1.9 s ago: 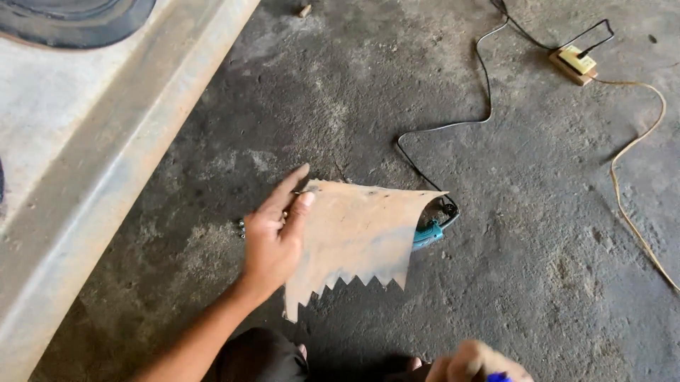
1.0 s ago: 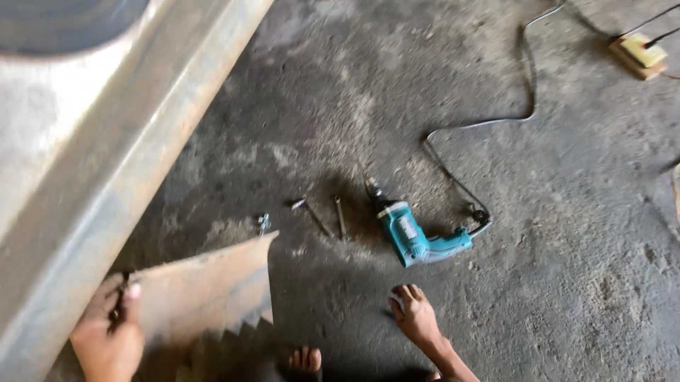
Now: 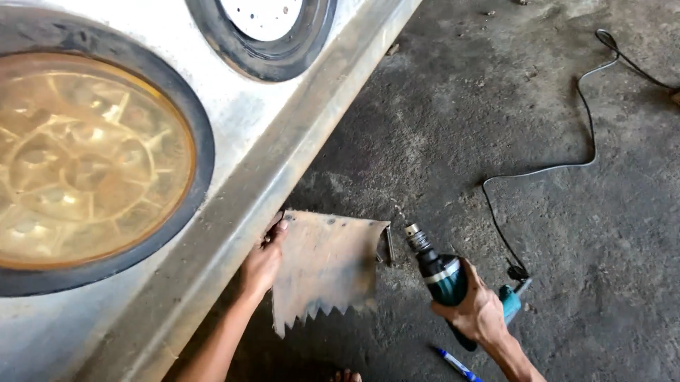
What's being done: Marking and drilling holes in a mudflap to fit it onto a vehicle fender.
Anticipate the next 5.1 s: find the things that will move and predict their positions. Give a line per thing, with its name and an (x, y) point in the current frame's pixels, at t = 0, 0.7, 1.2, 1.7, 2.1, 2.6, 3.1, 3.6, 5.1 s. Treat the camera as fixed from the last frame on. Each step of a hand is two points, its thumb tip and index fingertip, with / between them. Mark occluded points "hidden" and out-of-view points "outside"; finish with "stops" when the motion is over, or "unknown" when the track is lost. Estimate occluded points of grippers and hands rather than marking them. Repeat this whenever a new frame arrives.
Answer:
tan mudflap with zigzag edge: (327, 265) (382, 265) (374, 267) (369, 277) (357, 292) (396, 305) (391, 289) (382, 303) (362, 276)
teal corded electric drill: (452, 289) (455, 333) (455, 342) (473, 351) (482, 338) (515, 360) (571, 320) (542, 315) (536, 332)
left hand: (285, 224)/(282, 224) (353, 241)/(355, 225) (354, 247)/(365, 230) (354, 254)/(369, 236) (350, 260)/(369, 243) (358, 240)/(358, 226) (344, 241)/(346, 238) (319, 227)/(326, 222) (342, 228)/(344, 239)
right hand: (434, 304)/(459, 257) (442, 363)/(471, 285) (441, 376)/(457, 293) (473, 381)/(447, 317) (461, 369)/(480, 288) outside/(504, 308) (555, 341)/(578, 282) (522, 331)/(559, 289) (441, 313)/(439, 297)

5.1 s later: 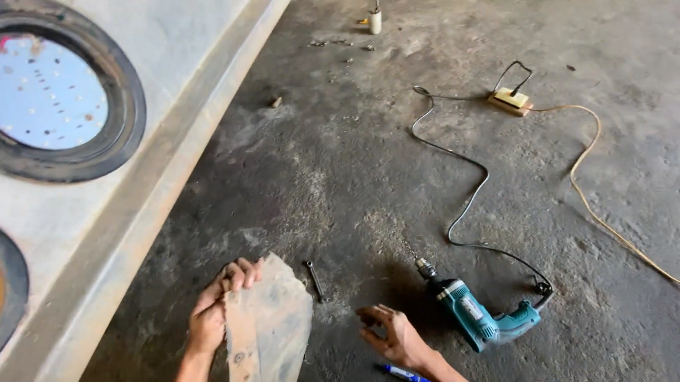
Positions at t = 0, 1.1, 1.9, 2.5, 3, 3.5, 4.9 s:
tan mudflap with zigzag edge: (270, 324) (334, 229) hidden hidden hidden (351, 228) (351, 228)
left hand: (234, 284)/(237, 294) (293, 187)/(286, 189) (344, 91)/(336, 84) (348, 71)/(351, 62) (359, 129)/(358, 128) (333, 250)/(330, 247) (305, 239)/(295, 239)
right hand: (360, 329)/(358, 315) (454, 313)/(465, 305) (400, 158)/(414, 145) unknown

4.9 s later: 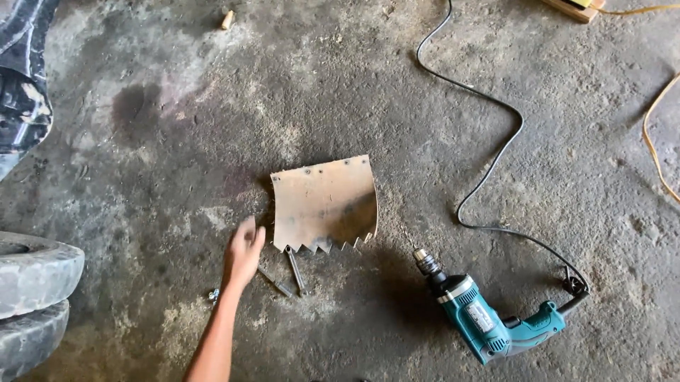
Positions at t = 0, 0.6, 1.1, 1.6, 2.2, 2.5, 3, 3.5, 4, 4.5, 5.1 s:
tan mudflap with zigzag edge: (324, 204) (320, 233) outside outside outside (341, 333) (393, 339) (369, 330) (364, 352) (312, 350) (281, 352)
small metal bolt: hidden hidden (282, 357) outside outside hidden hidden hidden hidden hidden hidden
left hand: (266, 227)/(257, 223) (266, 224)/(257, 210) (226, 380)/(243, 333) outside outside outside outside outside (289, 354)/(303, 338) (198, 365)/(199, 335) (167, 375)/(178, 361)

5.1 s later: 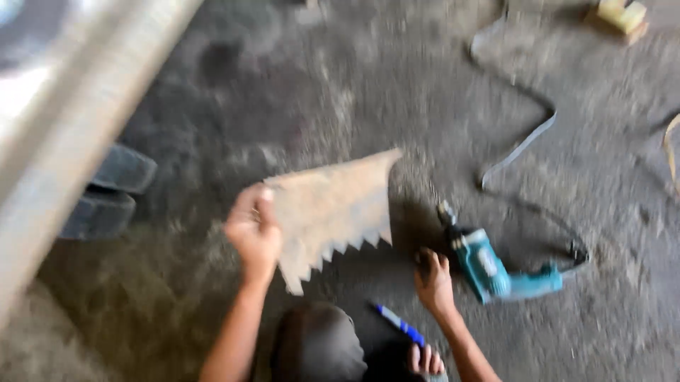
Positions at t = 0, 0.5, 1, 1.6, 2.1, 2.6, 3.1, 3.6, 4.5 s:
tan mudflap with zigzag edge: (331, 214) (252, 231) (305, 226) (338, 226) (334, 223) (337, 217) stops
blue and white marker pen: (401, 325) (389, 294) (427, 294) (265, 338) (305, 318) (333, 306) (289, 307) (309, 274) (313, 271)
left hand: (261, 195)/(267, 191) (193, 219)/(195, 219) (233, 215)/(238, 214) (273, 215)/(278, 211) (268, 214)/(272, 207) (277, 204)/(282, 198) (273, 204)/(281, 200) (276, 206)/(282, 203) (278, 210)/(283, 203)
right hand: (417, 269)/(426, 248) (393, 317)/(391, 313) (441, 295)/(425, 289) (317, 299)/(307, 285) (352, 282)/(348, 277) (351, 278)/(348, 263) (314, 280)/(315, 267) (337, 247)/(330, 249) (339, 235)/(333, 249)

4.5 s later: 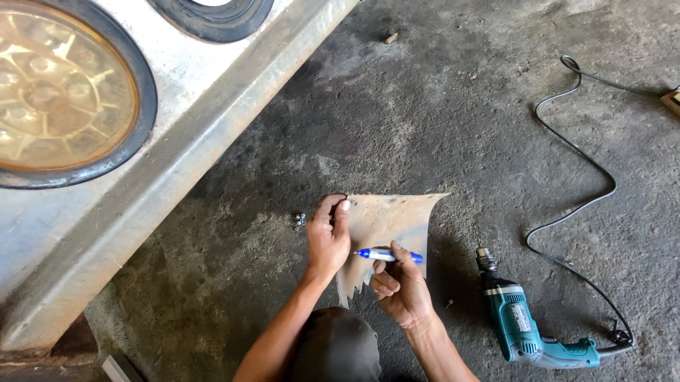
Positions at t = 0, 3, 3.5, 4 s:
tan mudflap with zigzag edge: (387, 233) (369, 249) stops
blue and white marker pen: (389, 256) (474, 277) (478, 282) (471, 282)
right hand: (393, 244)/(385, 255) (491, 301)/(473, 268) (489, 296)/(488, 296) (488, 289)/(483, 291)

